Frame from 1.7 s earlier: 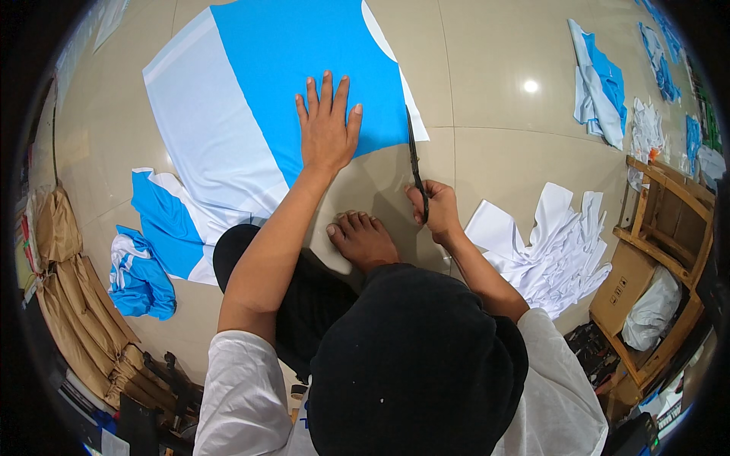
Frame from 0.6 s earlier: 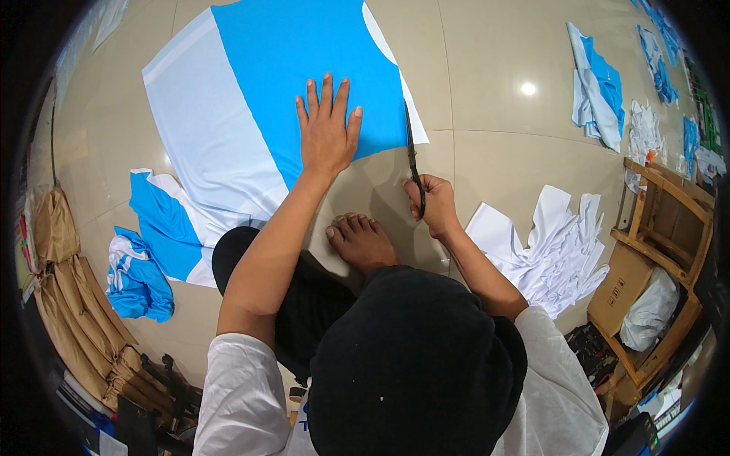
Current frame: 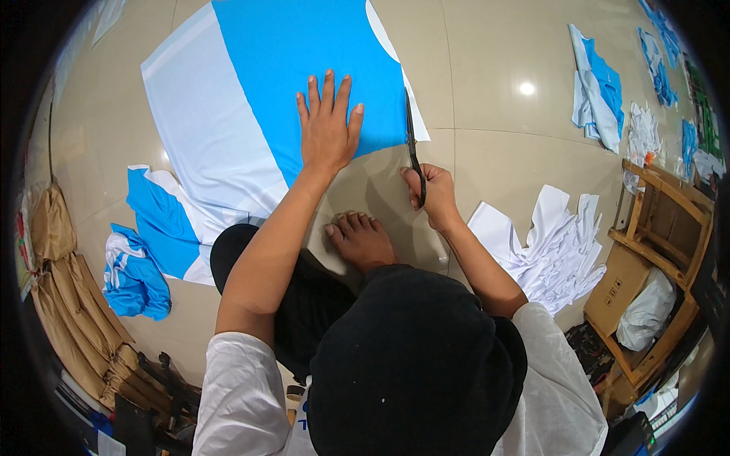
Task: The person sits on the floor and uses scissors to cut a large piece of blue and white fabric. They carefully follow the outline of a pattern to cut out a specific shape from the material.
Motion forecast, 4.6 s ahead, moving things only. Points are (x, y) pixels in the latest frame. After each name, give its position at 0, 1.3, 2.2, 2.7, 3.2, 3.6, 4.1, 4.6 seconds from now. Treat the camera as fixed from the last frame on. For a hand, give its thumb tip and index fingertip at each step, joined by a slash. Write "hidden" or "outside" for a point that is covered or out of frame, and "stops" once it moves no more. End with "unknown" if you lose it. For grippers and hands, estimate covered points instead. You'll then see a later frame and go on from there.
black scissors: (413, 150) (411, 147) (410, 137) (410, 138) (409, 130) stops
right hand: (403, 169)/(413, 186) (401, 166)/(410, 181) (399, 157)/(408, 171) (400, 158)/(408, 173) (398, 149)/(407, 163) (399, 147)/(408, 160) stops

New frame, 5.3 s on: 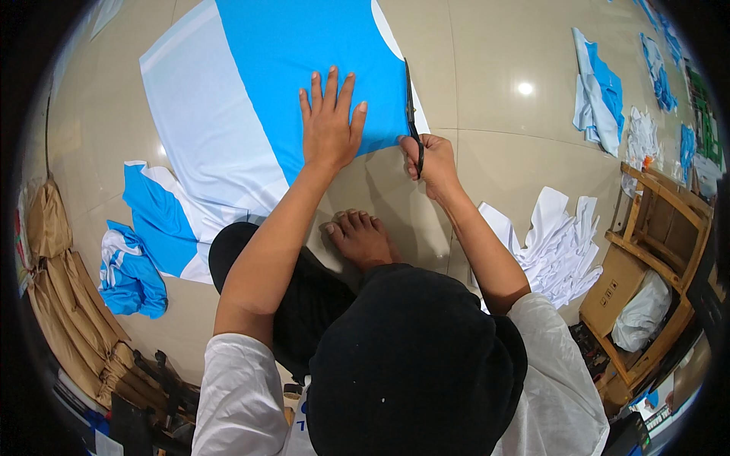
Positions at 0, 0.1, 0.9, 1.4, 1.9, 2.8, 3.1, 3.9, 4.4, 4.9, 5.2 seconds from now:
black scissors: (412, 119) (412, 120) (478, 176) (524, 218) (457, 182) (437, 131) (436, 131) (432, 130) (431, 131) (429, 134) (427, 136)
white triangular fabric scrap: (420, 117) (420, 117) (468, 129) (541, 175) stops
right hand: (399, 139)/(410, 151) (400, 140)/(410, 152) (467, 189)/(472, 206) (512, 217)/(508, 236) (443, 201)/(449, 215) (438, 154)/(458, 164) (437, 154)/(457, 163) (437, 154)/(461, 162) (437, 156)/(456, 164) (433, 160)/(448, 170) (429, 161)/(444, 172)

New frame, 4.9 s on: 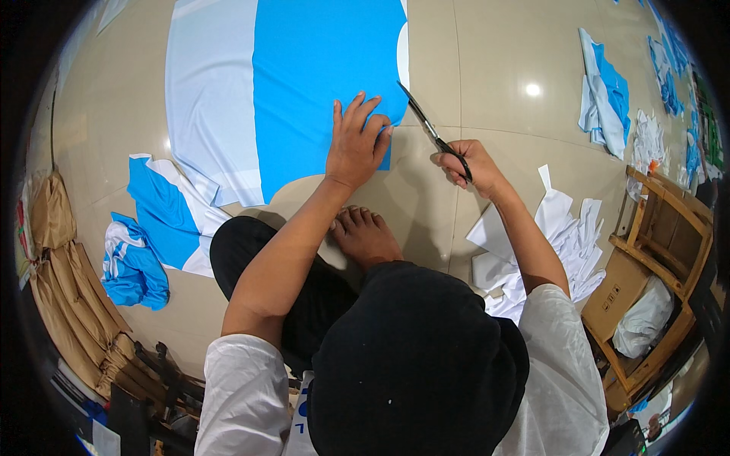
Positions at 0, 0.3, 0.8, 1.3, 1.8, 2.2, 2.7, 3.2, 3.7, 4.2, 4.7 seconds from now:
black scissors: (432, 132) (431, 134) (426, 139) (427, 139) (424, 132) (423, 133) (422, 136) (421, 138) (415, 125) stops
right hand: (436, 158)/(451, 168) (432, 159)/(447, 170) (425, 162)/(437, 175) (425, 164)/(436, 175) (423, 157)/(436, 170) (421, 157)/(432, 169) (418, 159)/(430, 171) (416, 160)/(428, 173) (410, 149)/(423, 161) (406, 151)/(417, 164) (404, 152)/(413, 165)

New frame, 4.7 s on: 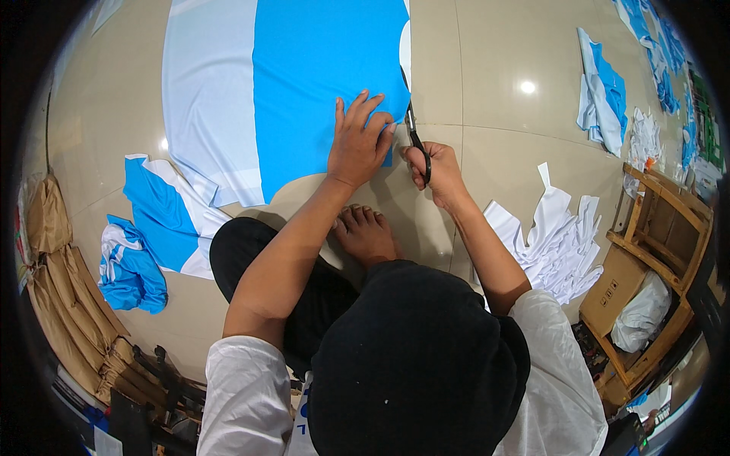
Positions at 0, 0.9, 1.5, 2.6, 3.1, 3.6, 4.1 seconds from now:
black scissors: (412, 125) (410, 117) (409, 115) (407, 113) (406, 110) (405, 111) (405, 104)
right hand: (405, 150)/(415, 163) (400, 138)/(409, 151) (400, 136)/(409, 150) (396, 132)/(405, 147) (395, 128)/(403, 143) (393, 129)/(401, 143) (391, 118)/(397, 135)

